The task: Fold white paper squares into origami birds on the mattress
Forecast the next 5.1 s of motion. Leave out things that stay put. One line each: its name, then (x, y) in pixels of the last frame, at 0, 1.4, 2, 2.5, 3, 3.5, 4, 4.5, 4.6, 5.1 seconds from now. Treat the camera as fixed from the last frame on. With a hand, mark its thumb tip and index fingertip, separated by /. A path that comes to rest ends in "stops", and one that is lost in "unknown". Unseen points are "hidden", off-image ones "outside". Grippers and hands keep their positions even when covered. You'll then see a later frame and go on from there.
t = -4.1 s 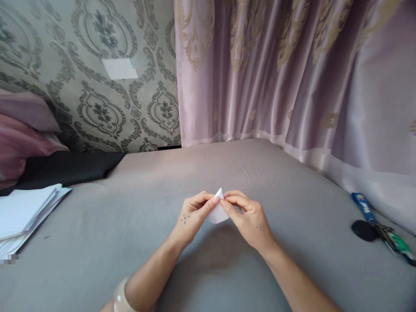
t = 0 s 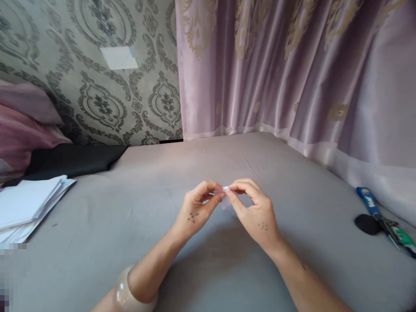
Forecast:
left hand: (224, 196)/(222, 194) (222, 196)/(224, 199) (223, 196)/(224, 197) (222, 194)/(222, 197) (220, 192)/(221, 192) (223, 195)/(223, 192) (222, 197)/(221, 197) (223, 194)/(223, 184) (222, 194)/(224, 196) (218, 186)/(219, 189)
right hand: (231, 192)/(229, 193) (231, 198)/(225, 199) (229, 200)/(225, 197) (228, 196)/(224, 197) (229, 195)/(227, 196) (229, 196)/(223, 195) (227, 195)/(230, 192) (229, 195)/(225, 195) (228, 196)/(225, 192) (220, 195)/(220, 204)

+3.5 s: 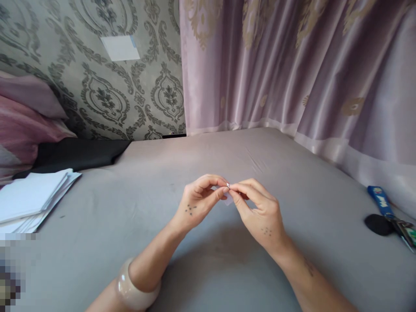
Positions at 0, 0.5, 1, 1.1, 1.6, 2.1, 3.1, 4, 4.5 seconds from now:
folded white origami paper: (228, 194) (226, 195) (227, 193) (228, 195) (225, 195) (215, 196) (198, 205) (197, 204) (198, 201)
left hand: (228, 192)/(229, 189) (228, 194)/(226, 193) (228, 191)/(228, 181) (228, 190)/(229, 192) (224, 183)/(224, 185) (214, 193)/(215, 203) (188, 206)/(197, 200) (183, 206)/(194, 199) (188, 196)/(192, 200)
right hand: (235, 193)/(229, 192) (233, 192)/(236, 189) (235, 192)/(231, 192) (234, 192)/(231, 189) (226, 191)/(225, 201) (223, 190)/(224, 185) (208, 206)/(202, 200) (204, 204)/(201, 200) (208, 195)/(206, 198)

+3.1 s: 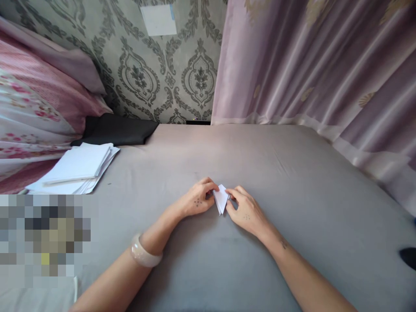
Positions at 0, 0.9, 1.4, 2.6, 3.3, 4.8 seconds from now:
left hand: (212, 198)/(220, 194) (207, 197)/(217, 192) (212, 188)/(214, 192) (213, 189)/(212, 193) (214, 198)/(219, 198) (221, 197)/(217, 197)
right hand: (229, 201)/(224, 194) (227, 199)/(223, 194) (230, 191)/(227, 192) (227, 191)/(227, 196) (232, 199)/(220, 194) (238, 190)/(231, 184)

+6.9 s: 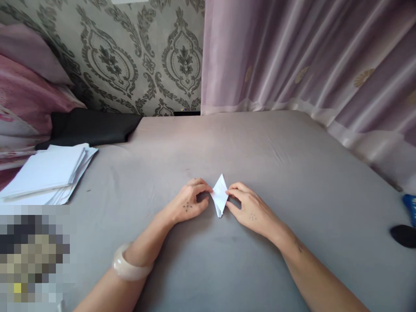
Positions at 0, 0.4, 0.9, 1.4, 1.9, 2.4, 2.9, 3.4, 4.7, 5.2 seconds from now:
left hand: (206, 199)/(215, 194) (211, 191)/(212, 194) (211, 192)/(212, 195) (211, 190)/(212, 195) (212, 189)/(210, 194) (212, 190)/(210, 195) (212, 189)/(210, 193) (214, 196)/(220, 197) (210, 206)/(224, 197) (212, 207)/(223, 198)
right hand: (228, 201)/(223, 197) (229, 192)/(226, 200) (233, 196)/(227, 196) (230, 192)/(227, 197) (229, 190)/(227, 196) (228, 191)/(227, 196) (228, 193)/(229, 197) (230, 197)/(222, 196) (243, 216)/(229, 197) (243, 214)/(229, 199)

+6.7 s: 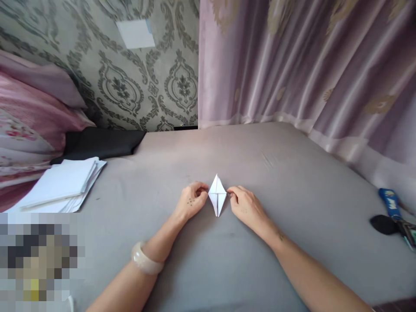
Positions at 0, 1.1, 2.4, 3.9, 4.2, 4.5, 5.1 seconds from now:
folded white origami paper: (217, 194) (213, 179) (208, 190) (205, 183) (204, 184) (209, 191) (208, 190)
left hand: (205, 194)/(211, 192) (208, 190)/(209, 189) (210, 188)/(205, 190) (207, 183)/(208, 186) (206, 183)/(208, 185) (212, 189)/(215, 191) (210, 188)/(208, 175)
right hand: (235, 197)/(226, 194) (219, 184)/(217, 183) (215, 190)/(213, 189) (204, 195)/(204, 204) (215, 190)/(218, 187) (217, 190)/(215, 191) (215, 190)/(216, 195)

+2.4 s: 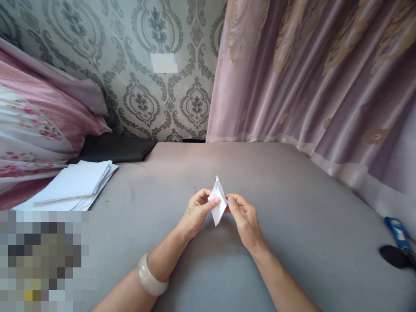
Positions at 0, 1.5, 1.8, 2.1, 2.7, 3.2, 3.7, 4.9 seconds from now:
folded white origami paper: (218, 201) (214, 195) (214, 196) (218, 203) (217, 202) (222, 207) (223, 207) (222, 215)
left hand: (220, 199)/(214, 201) (217, 194)/(217, 197) (216, 194)/(217, 197) (222, 201)/(223, 203) (221, 199)/(218, 187) (224, 206)/(221, 187) (225, 206)/(220, 189) (224, 206)/(224, 210)
right hand: (225, 201)/(222, 201) (212, 206)/(211, 216) (225, 202)/(227, 199) (227, 202)/(225, 203) (223, 202)/(224, 207) (231, 200)/(232, 203) (231, 199)/(233, 192) (228, 204)/(225, 202)

